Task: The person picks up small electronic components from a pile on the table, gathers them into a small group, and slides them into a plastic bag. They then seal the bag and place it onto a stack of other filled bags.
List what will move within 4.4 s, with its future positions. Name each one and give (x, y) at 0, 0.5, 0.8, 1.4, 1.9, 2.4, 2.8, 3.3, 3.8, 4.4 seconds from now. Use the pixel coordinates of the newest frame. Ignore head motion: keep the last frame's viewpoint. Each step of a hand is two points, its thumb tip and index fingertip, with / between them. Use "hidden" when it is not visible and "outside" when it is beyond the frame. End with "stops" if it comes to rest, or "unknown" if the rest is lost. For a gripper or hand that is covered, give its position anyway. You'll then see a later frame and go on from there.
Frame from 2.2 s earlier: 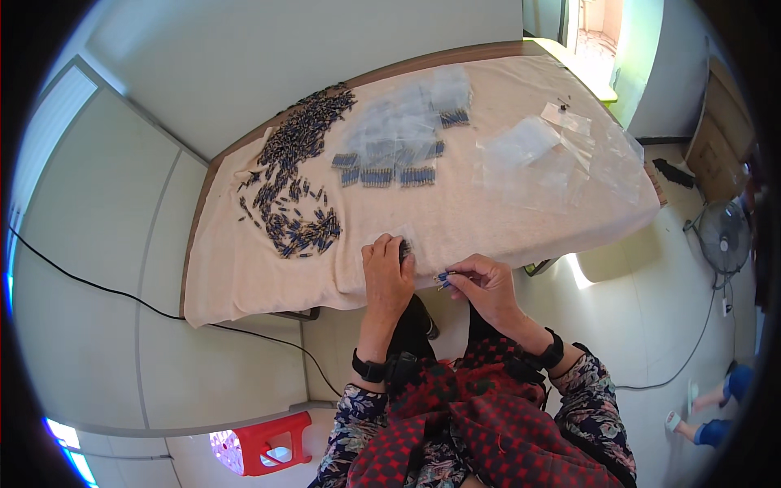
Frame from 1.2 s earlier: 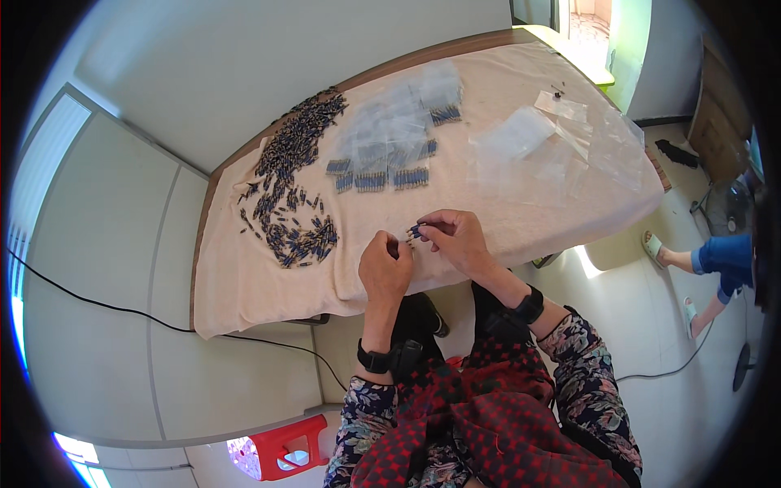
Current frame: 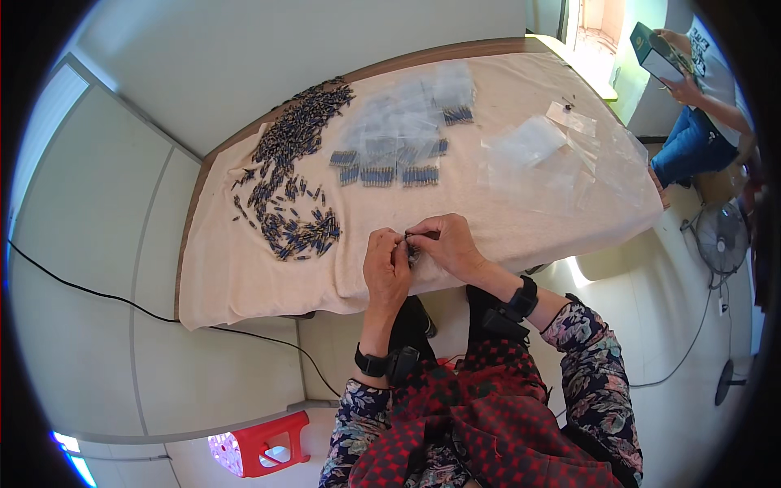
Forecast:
bunch of blue and gold components: (411, 243) (408, 247) (408, 249) (405, 250) (408, 250) (407, 254) (405, 251) (407, 249) (396, 259) (400, 257)
left hand: (401, 242)/(401, 239) (402, 249)/(400, 238) (395, 258)/(395, 237) (394, 258)/(391, 234) (403, 265)/(390, 234) (408, 263)/(394, 232) (392, 237)/(387, 214) (393, 229)/(391, 228) (390, 236)/(387, 228) (392, 259)/(381, 247)
right hand: (414, 239)/(410, 232) (422, 239)/(413, 229) (433, 245)/(420, 224) (420, 252)/(413, 216) (424, 259)/(419, 222) (425, 262)/(416, 230) (427, 248)/(418, 220) (428, 227)/(411, 203) (419, 237)/(402, 215) (417, 226)/(403, 209)

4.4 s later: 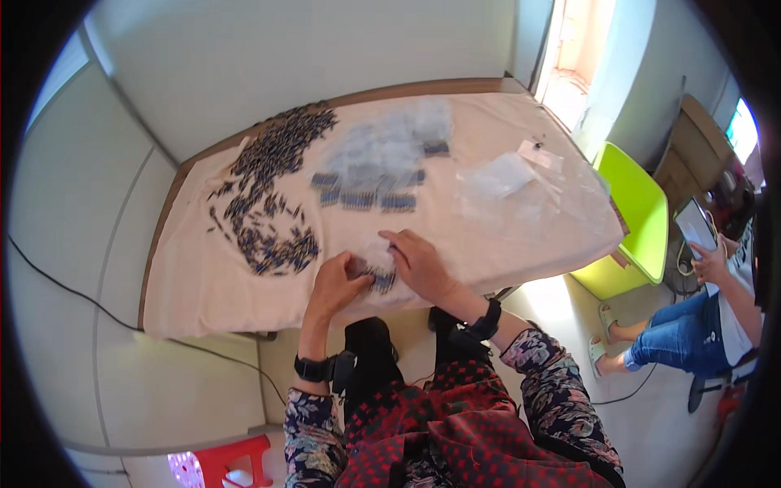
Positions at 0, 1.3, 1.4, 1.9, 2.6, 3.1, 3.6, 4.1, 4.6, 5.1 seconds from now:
small clear plastic zip bag: (378, 266) (440, 138) (438, 139) (437, 138) hidden hidden hidden hidden hidden hidden
small clear plastic zip bag: hidden hidden hidden hidden (493, 216) (414, 252) (403, 288) (361, 330) (351, 327) (343, 333)
left hand: (369, 280)/(359, 269) (418, 250)/(423, 235) (416, 253)/(421, 239) (410, 246)/(417, 235) (403, 245)/(410, 239) (422, 257)/(431, 250) (380, 300)/(384, 303) (342, 326)/(347, 333) (332, 348)/(341, 341) (327, 342)/(335, 339)
right hand: (397, 249)/(386, 232) (440, 124)/(434, 120) (436, 126)/(431, 121) (499, 147)/(495, 140) (507, 233)/(507, 231) (440, 268)/(436, 264) (405, 274)/(417, 284) (362, 308)/(358, 315) (355, 301)/(354, 313) (367, 294)/(364, 283)

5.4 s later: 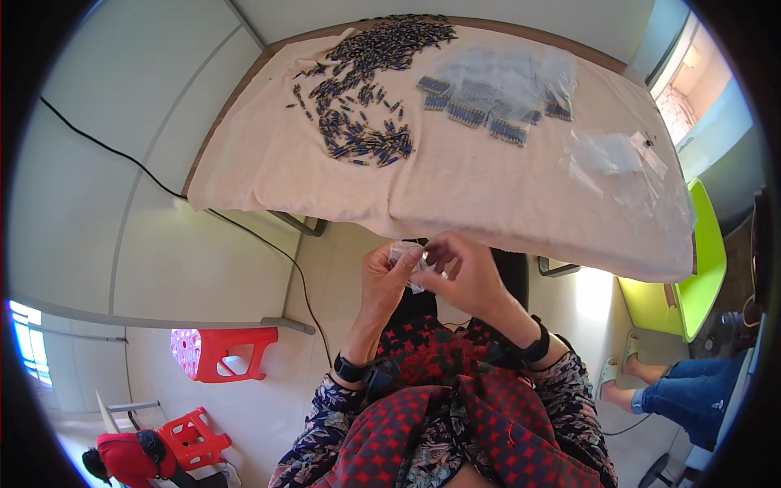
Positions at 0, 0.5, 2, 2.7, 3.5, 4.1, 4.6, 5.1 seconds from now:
small clear plastic zip bag: (411, 264) (434, 254) (440, 193) (467, 195) (482, 203) (468, 194) stops
bunch of blue and gold components: hidden hidden hidden hidden hidden (409, 140) (413, 136) (423, 126)
left hand: (414, 249)/(417, 259) (445, 272)/(431, 281) (454, 223)/(453, 214) (432, 205)/(445, 181) (438, 206)/(449, 184) (400, 229)/(409, 212) (399, 230)/(410, 217) (402, 191)/(409, 173)
right hand: (426, 265)/(430, 248) (462, 260)/(465, 247) (481, 199)/(478, 190) (501, 178)/(492, 169) (521, 170)/(513, 151) (412, 143)/(401, 128) (415, 142)/(409, 131) (417, 124)/(420, 130)

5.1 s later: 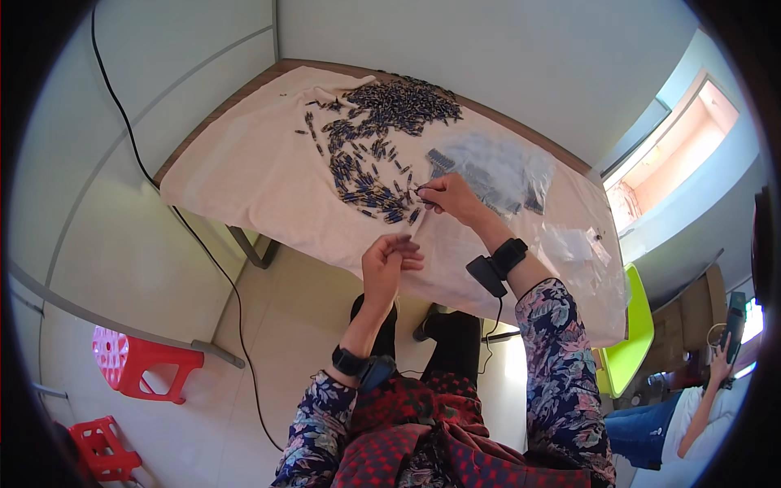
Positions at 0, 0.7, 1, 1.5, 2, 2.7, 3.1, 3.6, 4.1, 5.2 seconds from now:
bunch of blue and gold components: (422, 194) (416, 223) (418, 238) (440, 274) (464, 291) (484, 297) (483, 302) (519, 304) (493, 320) (487, 301)
left hand: (399, 250)/(408, 235) (399, 209)/(418, 203) (405, 213)/(425, 208) (429, 249)/(447, 242) (454, 270)/(472, 265) (470, 283)/(480, 279) (474, 286)/(476, 291) (458, 271)/(487, 276) (452, 266)/(492, 267) (478, 303)/(481, 303)
right hand: (418, 191)/(418, 197) (423, 213)/(421, 216) (437, 209)/(427, 215) (472, 276)/(468, 272) (467, 302)/(464, 295) (488, 300)/(490, 282) (487, 312)/(487, 298) (516, 308)/(514, 302) (491, 322)/(488, 311) (488, 305)/(483, 298)

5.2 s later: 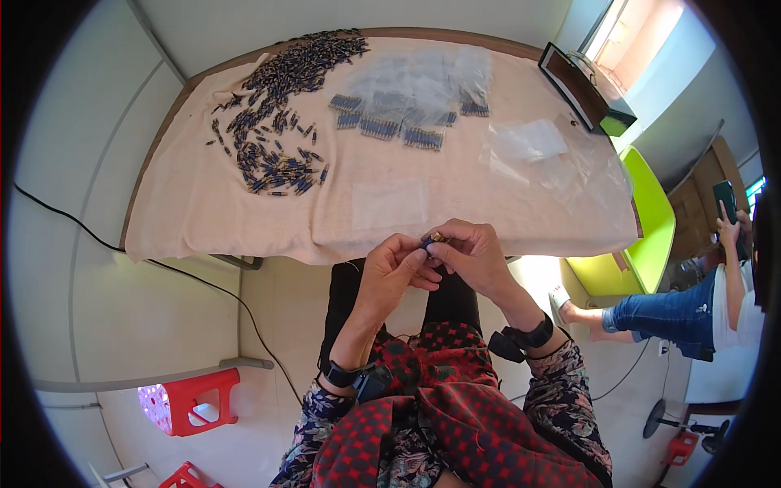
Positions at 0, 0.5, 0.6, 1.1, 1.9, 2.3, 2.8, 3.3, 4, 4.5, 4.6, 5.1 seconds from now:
bunch of blue and gold components: (431, 242) (425, 244) (424, 243) (420, 240) (429, 256) (436, 262) (453, 230) (444, 207) (413, 201) (409, 200) (413, 200) (408, 195)
left hand: (418, 248)/(427, 246) (414, 249)/(420, 253) (413, 248)/(419, 250) (408, 250)/(415, 248) (418, 260)/(421, 262) (428, 267)/(429, 270) (419, 219)/(405, 207) (412, 200)/(401, 196) (399, 199)/(399, 203) (405, 197)/(404, 203) stops
right hand: (432, 247)/(425, 240) (428, 254)/(425, 226) (428, 255)/(428, 221) (427, 252)/(429, 231) (439, 264)/(439, 243) (441, 269)/(435, 250) (459, 232)/(455, 223) (450, 207)/(449, 198) (420, 202)/(419, 194) stops

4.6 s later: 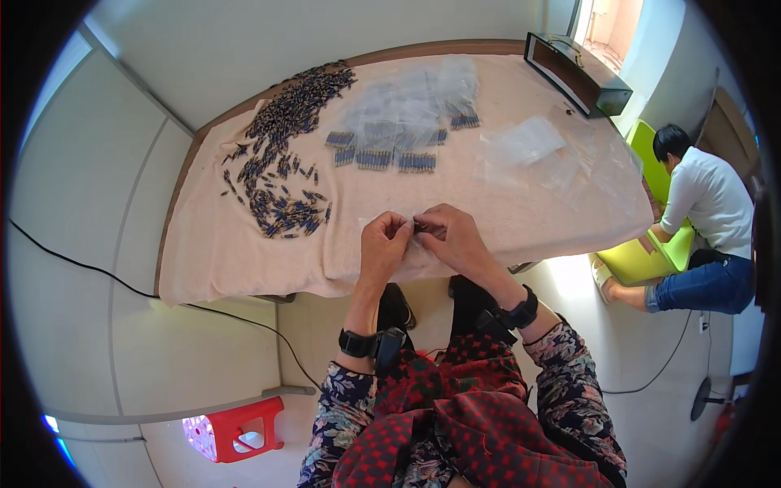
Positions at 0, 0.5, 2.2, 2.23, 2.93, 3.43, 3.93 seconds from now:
small clear plastic zip bag: (402, 235) (405, 234) (402, 238) (402, 238) (401, 233) (397, 232) (372, 256)
bunch of blue and gold components: (416, 224) (412, 221) (402, 221) (402, 221) (400, 219) (405, 219) hidden
left hand: (410, 224)/(409, 230) (413, 226)/(414, 230) (388, 244)/(391, 225) (387, 245)/(391, 226) (390, 251)/(401, 234) (401, 248)/(407, 225) (362, 292)/(362, 278)
right hand: (422, 232)/(419, 220) (421, 229)/(419, 220) (418, 230)/(421, 226) (418, 232)/(420, 228) (420, 231)/(415, 227) (427, 223)/(425, 221) (325, 212)/(320, 202)

